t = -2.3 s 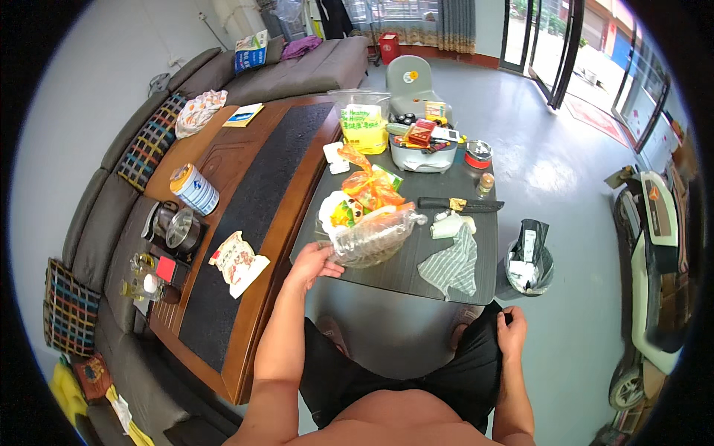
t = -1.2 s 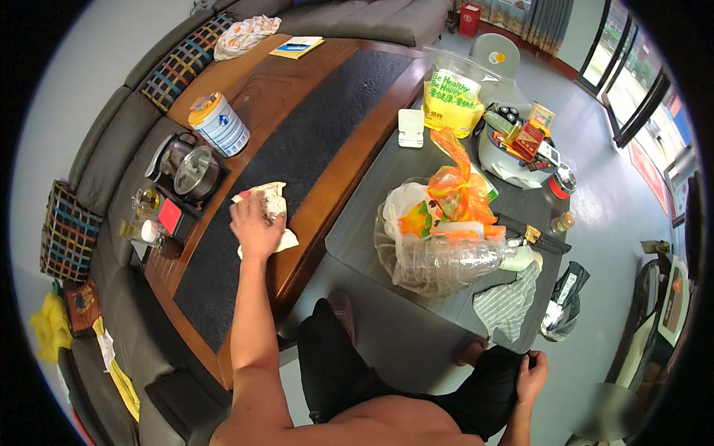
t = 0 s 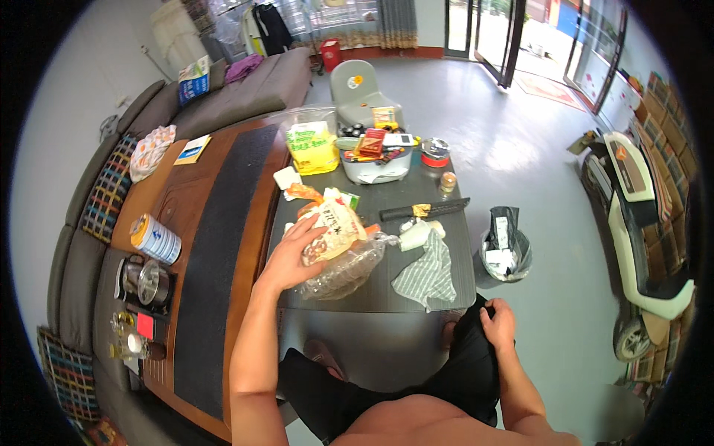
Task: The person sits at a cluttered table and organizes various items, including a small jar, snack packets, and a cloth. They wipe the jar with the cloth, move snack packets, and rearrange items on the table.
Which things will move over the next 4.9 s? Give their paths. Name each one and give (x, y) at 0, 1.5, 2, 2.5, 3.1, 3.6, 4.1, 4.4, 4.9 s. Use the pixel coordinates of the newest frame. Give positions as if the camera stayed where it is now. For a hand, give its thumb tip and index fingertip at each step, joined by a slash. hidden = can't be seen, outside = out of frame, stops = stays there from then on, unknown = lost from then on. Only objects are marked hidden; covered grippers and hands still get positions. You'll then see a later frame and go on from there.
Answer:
clear bowl filled with bags and a plastic bottle: (338, 259) (265, 216) (214, 158) (224, 146) (218, 145) (226, 143) stops
cream printed snack packet: (331, 227) (238, 199) (202, 148) (215, 137) (209, 138) (218, 135) stops
gray striped cloth: (427, 274) (427, 274) (427, 274) (427, 274) (427, 274) (437, 273) (328, 261) (320, 261) (342, 261)
white plastic roll: (421, 234) (421, 234) (421, 234) (421, 234) (421, 234) (421, 234) (421, 234) (419, 248) (440, 267)
left hand: (323, 265)/(325, 230) (244, 252)/(254, 243) (209, 179)/(216, 176) (217, 161)/(221, 160) (214, 166)/(218, 167) (442, 282)/(444, 257) (350, 277)/(345, 257) (355, 260)/(349, 250) (400, 230)/(389, 227)
right hand: (483, 310)/(489, 306) (487, 307)/(491, 304) (499, 310)/(502, 306) (498, 302)/(503, 300) (498, 305)/(500, 303) (489, 303)/(493, 301) (443, 263)/(446, 241) (430, 263)/(428, 247) (445, 284)/(450, 267)

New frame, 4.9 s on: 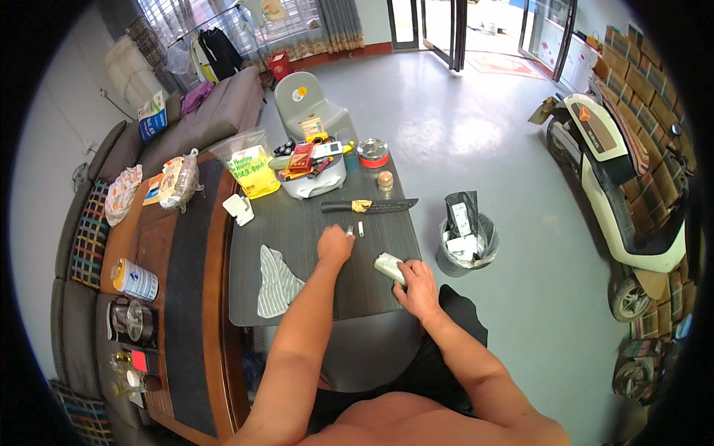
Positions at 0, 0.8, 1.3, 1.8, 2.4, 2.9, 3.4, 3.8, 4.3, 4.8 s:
small metal nail clippers: (350, 231) (355, 236) (342, 248) (398, 278) (400, 285) (400, 287) hidden hidden hidden hidden
gray organizer box with small items: (312, 174) (312, 174) (312, 174) (312, 174) (312, 174) (314, 176) (311, 174) (312, 179) (295, 206) (213, 273)
left hand: (352, 236)/(340, 235) (361, 242)/(348, 245) (350, 248)/(348, 255) (366, 251)/(362, 252) (277, 173)/(283, 191) (280, 170)/(291, 180) (283, 172)/(292, 179) (283, 178)/(291, 179) (256, 212)/(268, 209) (188, 288)/(202, 281)
right hand: (399, 283)/(401, 266) (399, 283)/(400, 266) (396, 278)/(403, 259) (401, 260)/(394, 264) (388, 289)/(385, 285) (388, 291)/(385, 286) (351, 158)/(349, 171) (339, 155)/(340, 167) (323, 177)/(330, 177) (237, 234)/(239, 238)

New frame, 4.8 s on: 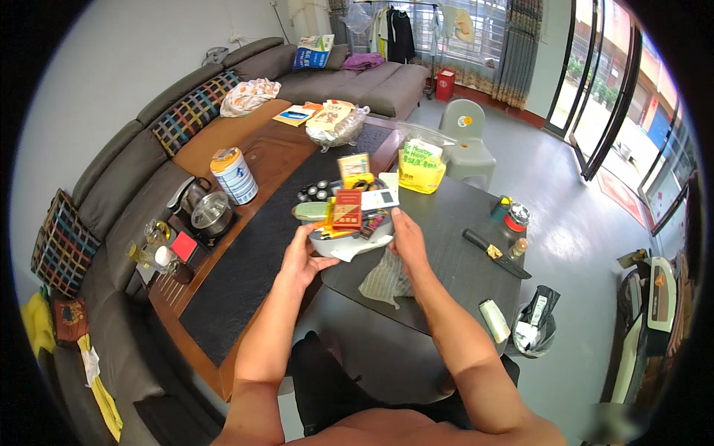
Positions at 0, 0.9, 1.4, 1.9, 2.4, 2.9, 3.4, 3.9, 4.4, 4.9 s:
gray organizer box with small items: (351, 229) (297, 214) (313, 182) (323, 175) (327, 170) (336, 171) stops
red cigarette pack: (347, 209) (347, 209) (347, 209) (347, 209) (347, 209) (347, 209) (337, 153) (370, 190) (404, 230) (436, 268)
dark purple lighter: (371, 226) hidden hidden hidden hidden hidden hidden hidden hidden (377, 193)
left hand: (310, 225)/(320, 226) (280, 221)/(282, 223) (304, 189)/(295, 201) (316, 182)/(305, 197) (319, 178)/(308, 194) (350, 233)/(351, 233) (343, 166)/(330, 143) (334, 159)/(330, 148) (426, 265)/(438, 257) (375, 209)/(375, 203)
right hand: (395, 211)/(387, 214) (411, 298)/(413, 293) (411, 302)/(412, 298) (410, 303)/(412, 297) (410, 303)/(412, 299) (416, 298)/(417, 294) (418, 295)/(419, 292) (417, 295)/(417, 293) (418, 297)/(419, 294) (426, 295)/(426, 293)

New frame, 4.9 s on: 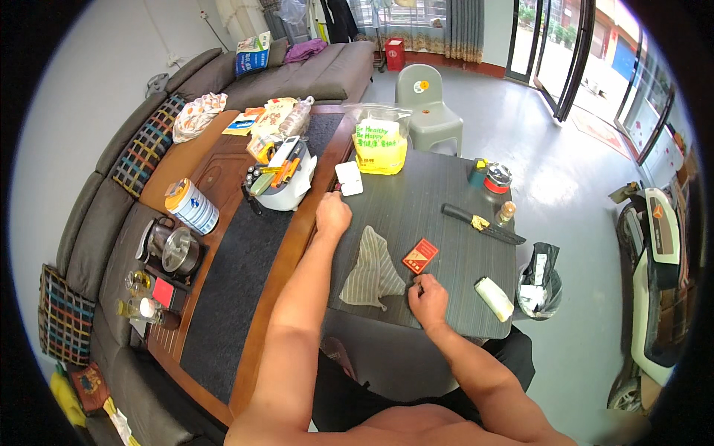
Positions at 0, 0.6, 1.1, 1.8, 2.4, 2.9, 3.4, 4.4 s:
dark purple lighter: (337, 188) (340, 201) (378, 231) (441, 282) stops
orange lighter: (281, 173) (281, 173) (281, 173) hidden hidden (337, 185) (476, 272) (449, 268)
black and clear pen: hidden hidden hidden hidden hidden hidden (359, 237) (390, 237)
left hand: (342, 203)/(341, 197) (348, 226)/(342, 213) (350, 236)/(352, 232) (302, 170)/(288, 165) (290, 171)/(287, 170) (341, 197)/(334, 196) (344, 222)/(338, 221) (371, 228)/(363, 229)
right hand: (416, 284)/(416, 283) (415, 286)/(415, 283) (414, 285)/(415, 281) (412, 280)/(418, 275) (413, 281)/(417, 277) (418, 279)/(421, 273) (414, 280)/(418, 271) (448, 264)/(459, 257)

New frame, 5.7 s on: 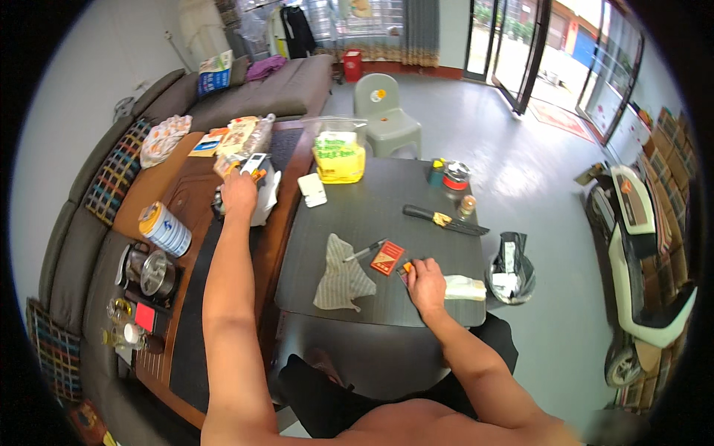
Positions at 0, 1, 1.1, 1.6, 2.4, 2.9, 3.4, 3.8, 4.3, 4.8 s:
small metal nail clippers: hidden hidden hidden hidden (409, 315) (406, 322) (349, 325) (303, 324) (252, 320) (256, 236)
yellow lighter: hidden hidden hidden (392, 262) (399, 276) stops
small orange packet: (257, 175) (383, 242) (398, 255) (450, 262) stops
left hand: (252, 180)/(248, 180) (386, 254)/(384, 262) (399, 264)/(399, 269) (402, 266)/(393, 260) (405, 315)/(406, 310) (409, 330)/(407, 316) (333, 320)/(339, 315) (258, 332)/(262, 329) (256, 319)/(254, 312) (256, 244)/(253, 234)
right hand: (414, 268)/(416, 265) (428, 304)/(424, 300) (428, 304)/(423, 300) (433, 299)/(432, 292) (433, 304)/(417, 300) (420, 320)/(409, 314) (421, 328)/(416, 328) (428, 341)/(426, 341) (464, 336)/(464, 335) (493, 334)/(494, 329)

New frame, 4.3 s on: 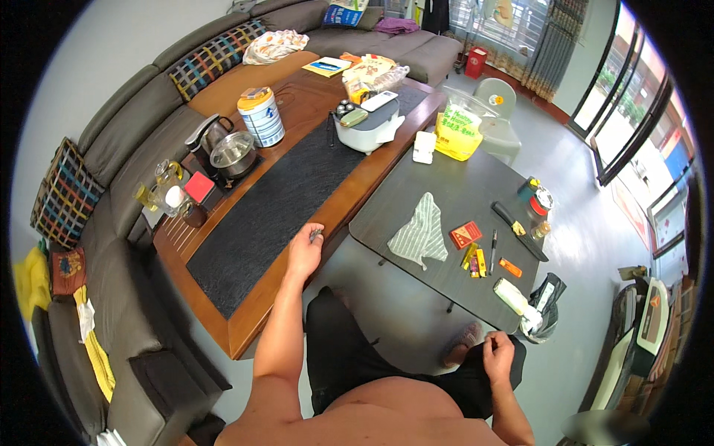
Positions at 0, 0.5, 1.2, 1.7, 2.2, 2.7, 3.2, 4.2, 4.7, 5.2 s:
small metal nail clippers: (315, 234) (359, 160) hidden hidden hidden hidden hidden hidden hidden hidden
red cigarette pack: (465, 234) (465, 234) (465, 234) (465, 234) (465, 234) (466, 232) (369, 161) (354, 161) (377, 196) (400, 233)
left hand: (320, 235)/(320, 227) (356, 166)/(357, 157) (356, 123)/(339, 118) (371, 116)/(365, 107) (377, 114)/(368, 106) (458, 245)/(456, 232) (379, 169)/(363, 169) (444, 223)/(442, 220) (339, 163)/(346, 153) (396, 242)/(398, 222)
right hand: (490, 338)/(491, 337) (510, 351)/(514, 346) (511, 348)/(514, 345) (511, 348)/(514, 345) (509, 348)/(513, 344) (509, 347)/(513, 343) (512, 352)/(515, 349) (510, 351)/(514, 347) (507, 349)/(511, 346) (464, 336)/(481, 320)

